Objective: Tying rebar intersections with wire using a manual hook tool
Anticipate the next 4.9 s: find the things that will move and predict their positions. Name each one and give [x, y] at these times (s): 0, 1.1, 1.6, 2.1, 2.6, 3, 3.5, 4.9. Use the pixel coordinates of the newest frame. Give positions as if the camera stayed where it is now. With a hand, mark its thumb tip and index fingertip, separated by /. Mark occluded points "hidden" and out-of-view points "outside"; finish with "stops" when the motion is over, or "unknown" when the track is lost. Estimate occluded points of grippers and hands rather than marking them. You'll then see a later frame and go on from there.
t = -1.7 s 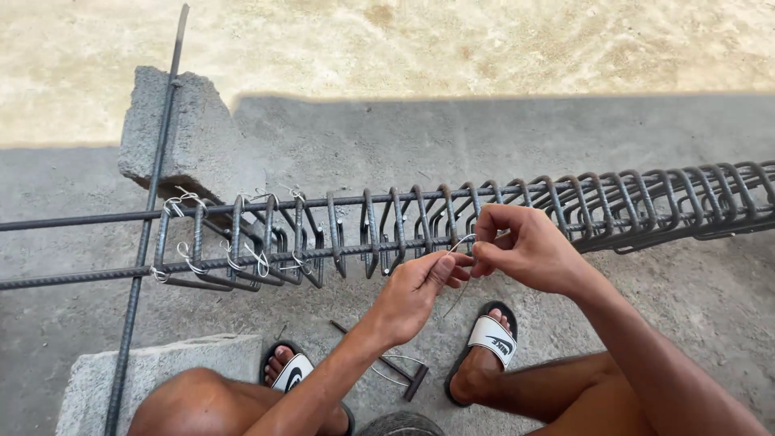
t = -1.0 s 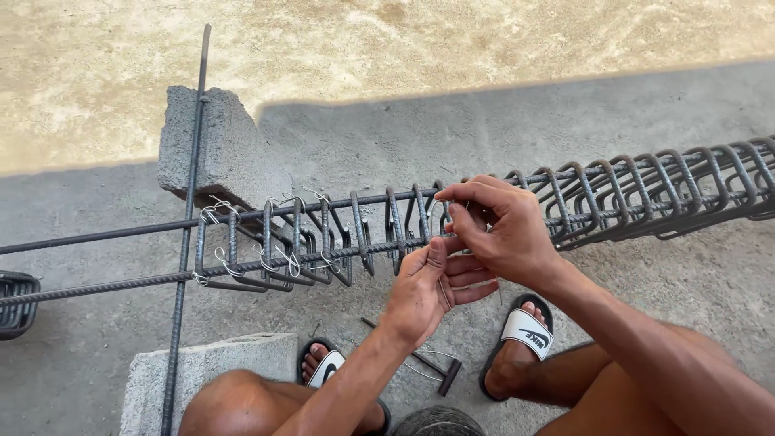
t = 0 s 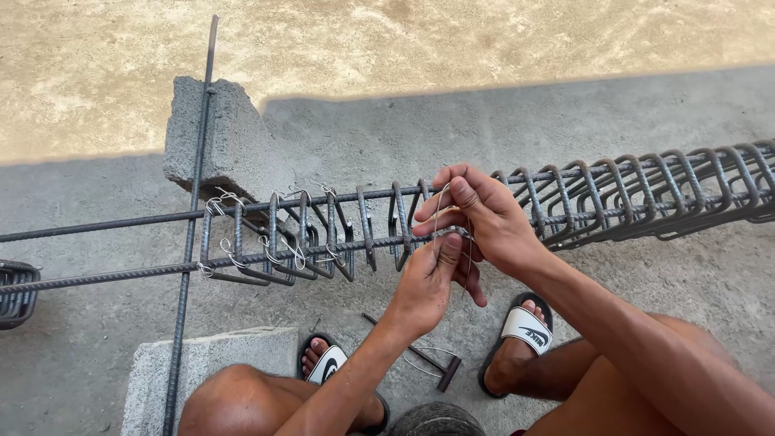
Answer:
thin silver tie wire: [444, 194] [491, 270] [489, 245] [474, 204] [441, 144] [466, 150] [428, 178] [480, 188]
left hand: [454, 235]/[481, 260] [499, 289]/[500, 303] [493, 263]/[490, 263] [469, 217]/[476, 243] [435, 159]/[448, 190] [460, 158]/[468, 188] [420, 188]/[431, 214] [479, 233]/[493, 245]
right hand: [458, 175]/[443, 181] [497, 186]/[513, 220] [544, 158]/[556, 202] [489, 155]/[469, 175] [426, 195]/[416, 156] [362, 311]/[339, 278] [441, 150]/[409, 151] [505, 146]/[474, 155]

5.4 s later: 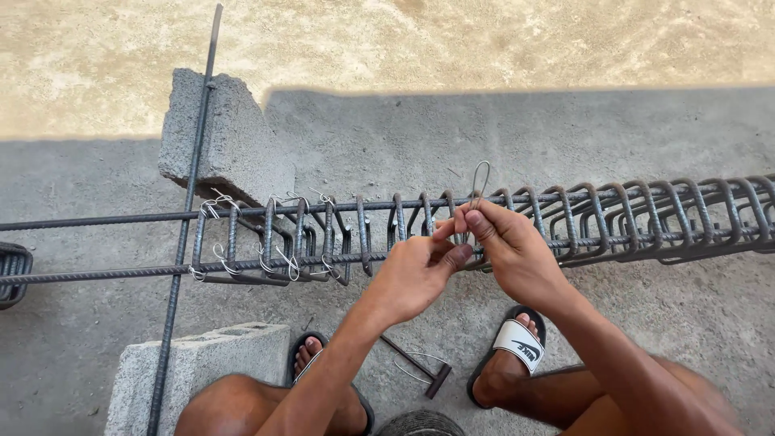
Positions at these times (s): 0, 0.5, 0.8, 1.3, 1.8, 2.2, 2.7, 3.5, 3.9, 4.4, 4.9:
thin silver tie wire: [477, 194] [441, 217] [426, 223] [411, 258] [418, 194] [460, 222] [432, 207] [419, 212] [416, 212] [394, 210] [389, 223]
left hand: [478, 244]/[459, 282] [438, 199]/[460, 218] [418, 189]/[442, 211] [363, 161]/[374, 202] [386, 156]/[423, 144] [451, 199]/[465, 224] [414, 178]/[449, 179] [406, 182]/[415, 198] [382, 170]/[413, 184] [363, 178]/[389, 185] [361, 180]/[382, 191]
right hand: [464, 213]/[451, 236] [452, 236]/[448, 261] [442, 244]/[434, 276] [419, 272]/[406, 303] [454, 240]/[441, 264] [490, 277]/[485, 293] [464, 250]/[454, 276] [451, 259]/[431, 279] [446, 253]/[430, 266] [433, 256]/[418, 263] [419, 259]/[402, 277]

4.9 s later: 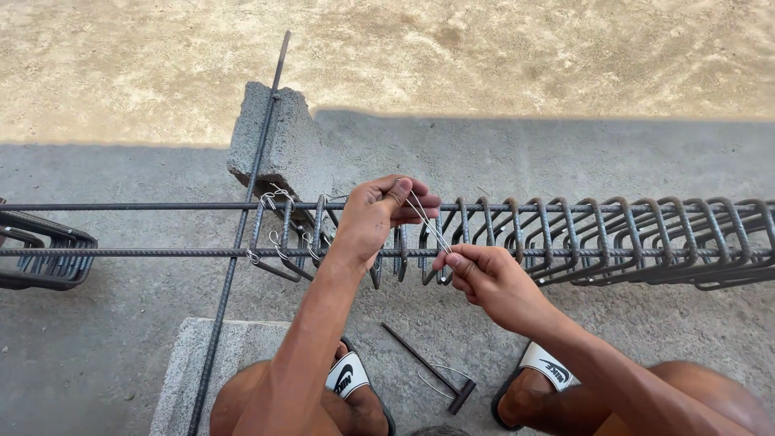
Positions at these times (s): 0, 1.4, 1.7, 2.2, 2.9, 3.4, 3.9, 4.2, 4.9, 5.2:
thin silver tie wire: [427, 220] [435, 208] [438, 210] [445, 211] [444, 233] [424, 222] [415, 218] [408, 207] stops
left hand: [405, 180]/[422, 191] [429, 190]/[445, 185] [433, 195]/[439, 199] [457, 216]/[455, 211] [386, 166]/[385, 171] [392, 198]/[391, 210] [390, 201]/[393, 199] [385, 189]/[390, 191] [393, 186]/[395, 187] [404, 187]/[400, 188]
right hand: [454, 256]/[438, 272] [461, 249]/[452, 270] [467, 254]/[458, 271] [474, 256]/[463, 275] [469, 251]/[460, 264] [443, 233]/[434, 249] [436, 233]/[431, 241] [427, 229]/[423, 235] [427, 219]/[423, 229] [426, 217]/[423, 227]

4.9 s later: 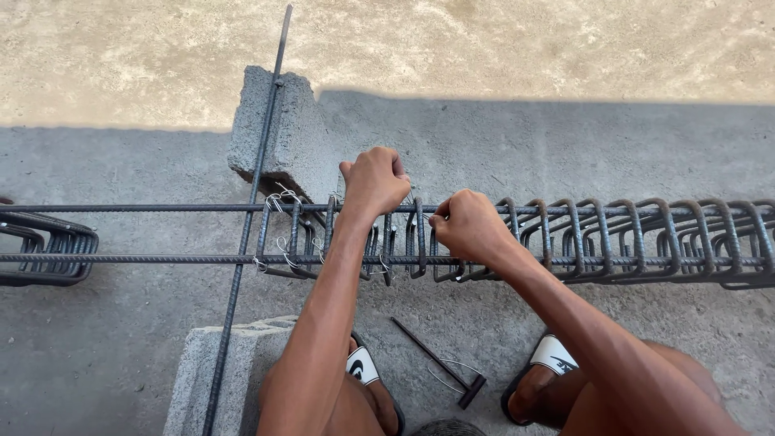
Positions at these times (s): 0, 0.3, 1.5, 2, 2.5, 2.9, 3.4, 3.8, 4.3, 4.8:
thin silver tie wire: [418, 207] [422, 209] [419, 199] [424, 198] [420, 194] stops
left hand: [401, 184]/[403, 185] [413, 186]/[409, 187] [430, 208]/[407, 184] [435, 199]/[424, 190] [433, 197]/[414, 186] [437, 198]/[414, 186] [426, 195]/[421, 182] [431, 193]/[415, 185] [425, 191]/[422, 185] [418, 190]/[425, 182]
right hand: [438, 222]/[434, 231] [437, 219]/[433, 229] [446, 208]/[435, 199] [437, 195]/[436, 195] [403, 249]/[420, 237] [413, 241]/[431, 255] [414, 238]/[431, 255] stops

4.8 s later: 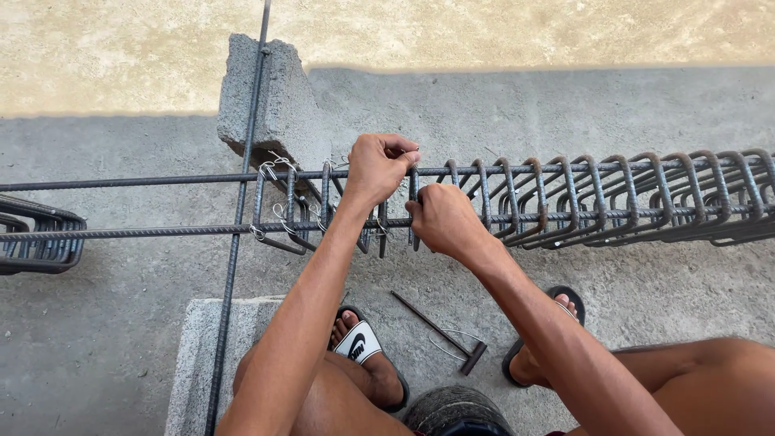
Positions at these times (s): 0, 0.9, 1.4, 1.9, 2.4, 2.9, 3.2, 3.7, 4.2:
T-handled metal hook tool: [438, 328] [438, 328] [440, 333] [437, 335] [438, 339] [565, 196] [510, 156] [501, 156] [449, 217]
left hand: [414, 159]/[420, 150] [410, 160]/[416, 150] [410, 160]/[412, 154] [417, 167]/[416, 157] [415, 159]/[413, 157] [424, 155]/[423, 154] [423, 153]/[422, 154] [426, 152]/[424, 155] [428, 149]/[422, 158]
right hand: [409, 208]/[423, 221] [432, 268]/[430, 270] [467, 361]/[483, 354] [468, 363]/[484, 360] [464, 354]/[462, 346] [659, 252]/[640, 222] [594, 187]/[571, 166] [570, 185]/[554, 163] [460, 320]/[480, 229]

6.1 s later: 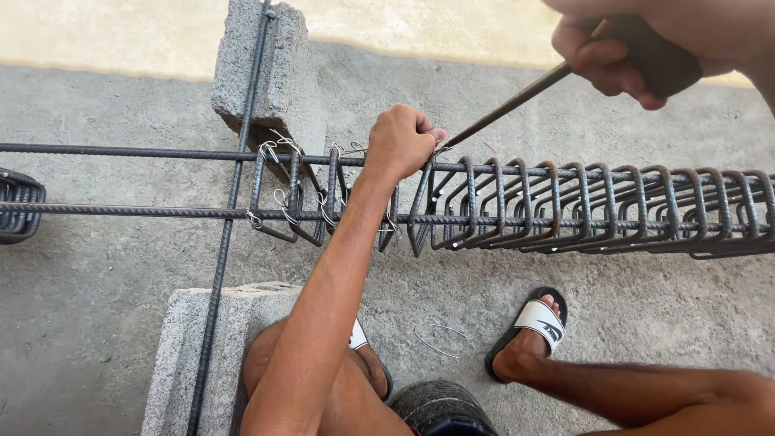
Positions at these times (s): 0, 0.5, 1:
T-handled metal hook tool: [545, 82] [553, 75] [561, 69]

